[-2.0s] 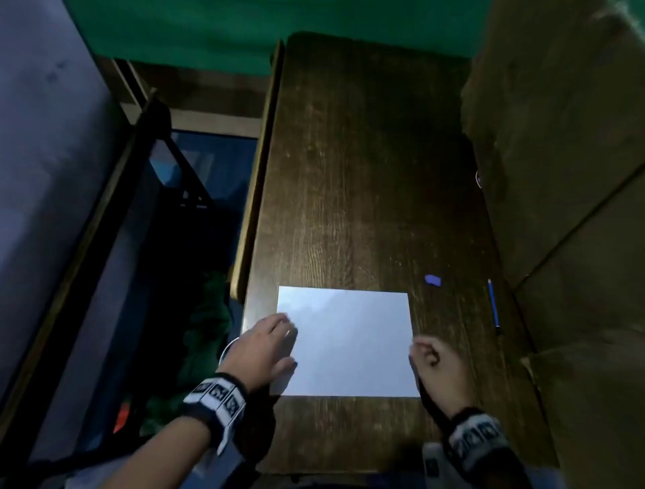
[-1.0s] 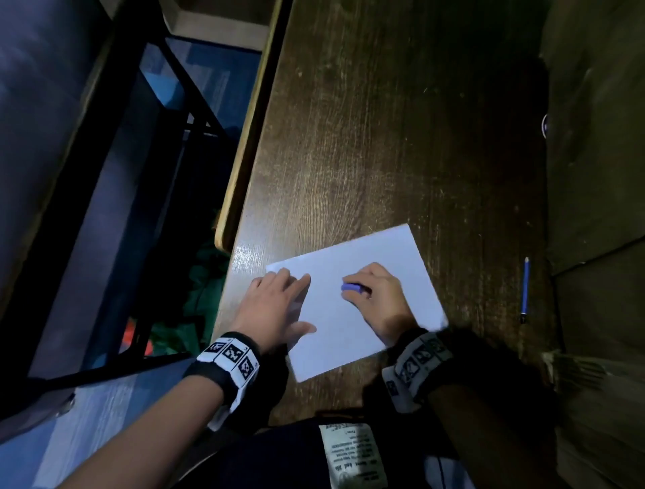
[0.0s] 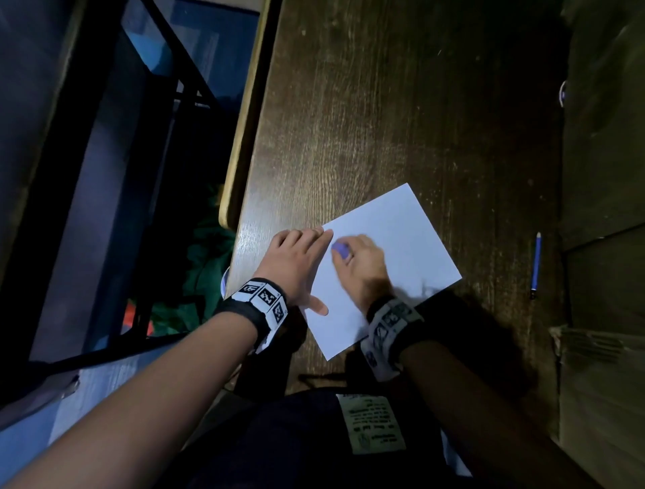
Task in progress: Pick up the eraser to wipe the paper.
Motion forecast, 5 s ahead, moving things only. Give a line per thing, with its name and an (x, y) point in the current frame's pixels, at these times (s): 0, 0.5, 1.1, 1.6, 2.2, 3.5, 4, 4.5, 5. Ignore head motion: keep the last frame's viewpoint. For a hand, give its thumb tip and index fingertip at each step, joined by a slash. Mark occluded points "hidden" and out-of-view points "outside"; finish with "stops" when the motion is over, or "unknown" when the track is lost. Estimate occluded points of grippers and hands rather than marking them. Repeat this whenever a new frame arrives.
purple eraser: (342, 249) (337, 256) (324, 278) (355, 238) (337, 267) (327, 269) (359, 231) (349, 239) (385, 244)
white sheet of paper: (371, 268) (372, 268) (372, 268) (371, 268) (372, 268) (371, 268) (372, 268) (372, 268) (375, 224)
left hand: (327, 313)/(326, 231) (327, 315)/(326, 231) (327, 315)/(325, 231) (327, 316)/(327, 230) (324, 316)/(326, 231) (325, 315)/(328, 229) (325, 316)/(328, 231) (325, 315)/(329, 230) (313, 323)/(311, 274)
right hand: (336, 252)/(337, 247) (332, 258)/(333, 255) (320, 283)/(318, 277) (349, 238)/(348, 233) (332, 268)/(329, 264) (321, 274)/(318, 272) (354, 231)/(352, 228) (344, 242)/(343, 237) (382, 249)/(380, 247)

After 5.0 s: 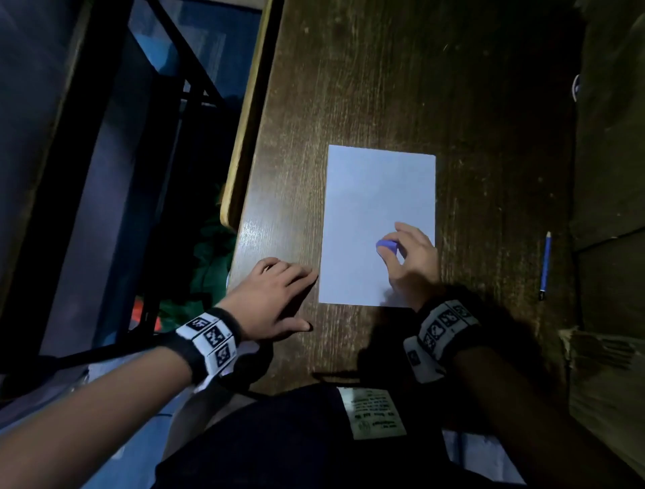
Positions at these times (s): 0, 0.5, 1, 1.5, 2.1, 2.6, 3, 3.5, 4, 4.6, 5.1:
purple eraser: (387, 245) (347, 253) (332, 247) (334, 236) (332, 241) (333, 234) (332, 239) (324, 268) (346, 218) (328, 267) (344, 216)
white sheet of paper: (379, 224) (371, 231) stops
left hand: (313, 324)/(312, 274) (340, 299)/(334, 223) (320, 297)/(331, 214) (319, 299)/(328, 211) stops
right hand: (385, 249)/(383, 248) (345, 252)/(343, 252) (330, 251)/(331, 257) (330, 236)/(330, 243) (327, 242)/(330, 249) (330, 235)/(330, 239) (330, 240)/(331, 244) (322, 269)/(324, 275) (343, 217)/(343, 223) (325, 270)/(325, 273) (341, 216)/(339, 216)

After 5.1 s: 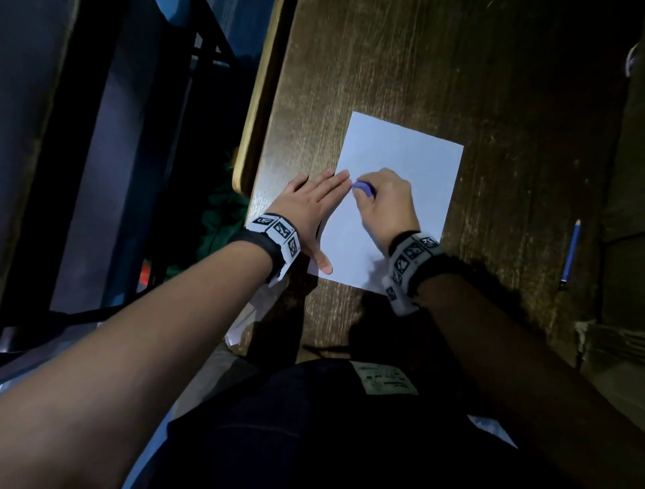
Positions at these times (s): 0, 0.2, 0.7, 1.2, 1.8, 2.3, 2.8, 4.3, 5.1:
purple eraser: (363, 188) (338, 254) (360, 202) (367, 200) (351, 215) (377, 179) (338, 252) (364, 217) (352, 209)
white sheet of paper: (387, 203) (386, 202) (387, 204) (387, 203) (387, 203) (387, 203) (387, 203) (387, 204) (305, 229)
left hand: (329, 275)/(345, 180) (330, 271)/(346, 178) (330, 274)/(346, 180) (330, 274)/(345, 179) (329, 274)/(346, 179) (328, 276)/(345, 179) (329, 275)/(345, 177) (328, 276)/(345, 176) (318, 282)/(314, 261)
right hand: (359, 187)/(356, 187) (335, 258)/(334, 261) (356, 200)/(355, 207) (365, 199)/(362, 202) (344, 217)/(346, 222) (374, 179)/(371, 180) (336, 251)/(338, 257) (363, 218)/(362, 222) (351, 217)/(347, 212)

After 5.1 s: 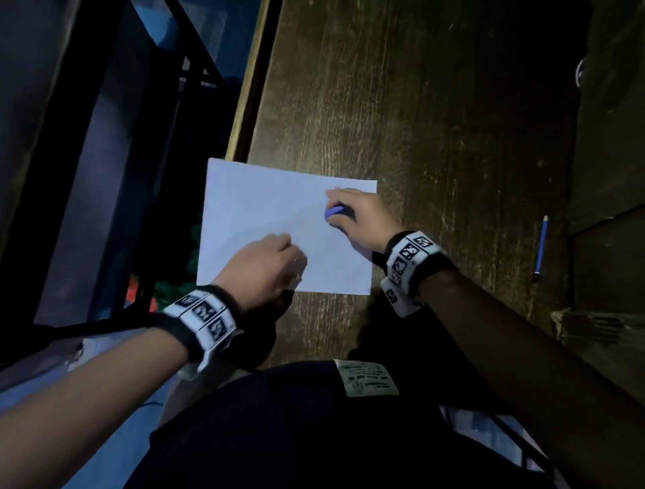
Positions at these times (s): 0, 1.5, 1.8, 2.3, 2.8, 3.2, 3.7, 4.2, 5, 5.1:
purple eraser: (335, 211) (340, 207) (335, 219) (342, 202) (338, 225) (341, 215) (341, 245) (339, 259) stops
left hand: (304, 280)/(300, 261) (319, 290)/(323, 195) stops
right hand: (334, 218)/(330, 213) (337, 206)/(335, 205) (331, 220)/(328, 220) (339, 201)/(337, 200) (336, 227)/(333, 225) (339, 218)/(336, 217) (340, 248)/(336, 245) (337, 263)/(333, 261) (332, 258)/(328, 257) (331, 261)/(328, 261)

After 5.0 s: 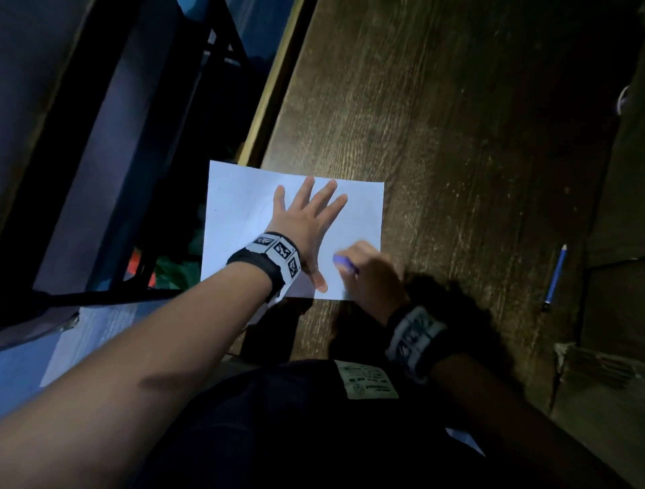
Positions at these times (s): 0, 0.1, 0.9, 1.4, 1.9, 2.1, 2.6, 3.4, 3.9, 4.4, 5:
purple eraser: (344, 262) (344, 264) (342, 272) (345, 248) (350, 209) (336, 268) (356, 270) (372, 221) (373, 221) (353, 260) (365, 221)
left hand: (324, 291)/(339, 193) (325, 292)/(339, 194) (325, 292)/(339, 193) (325, 293)/(339, 195) (325, 295)/(340, 194) (324, 291)/(338, 193) (325, 293)/(340, 193) (344, 291)/(361, 206) (345, 291)/(358, 202) (344, 288)/(356, 195) (346, 291)/(355, 193)
right hand: (342, 262)/(338, 261) (340, 265)/(337, 265) (340, 273)/(335, 273) (342, 252)/(339, 251) (349, 211)/(345, 208) (335, 271)/(331, 270) (352, 270)/(349, 270) (370, 224)/(368, 222) (368, 222)/(366, 220) (352, 259)/(350, 261) (363, 223)/(362, 223)

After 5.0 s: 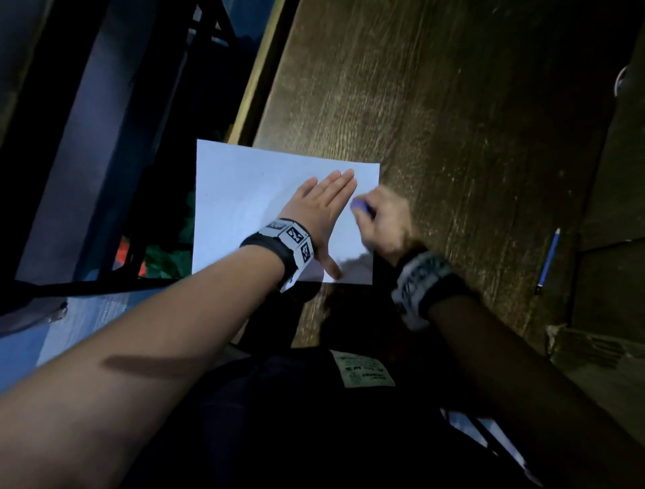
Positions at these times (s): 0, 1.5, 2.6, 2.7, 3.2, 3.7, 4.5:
purple eraser: (360, 206) (341, 253) (350, 225) (344, 244) (353, 208) (367, 193) (369, 191)
right hand: (357, 207)/(356, 207) (343, 254)/(342, 257) (349, 226)/(347, 224) (340, 247)/(339, 245) (351, 209)/(349, 209) (365, 194)/(363, 191) (366, 192)/(363, 187)

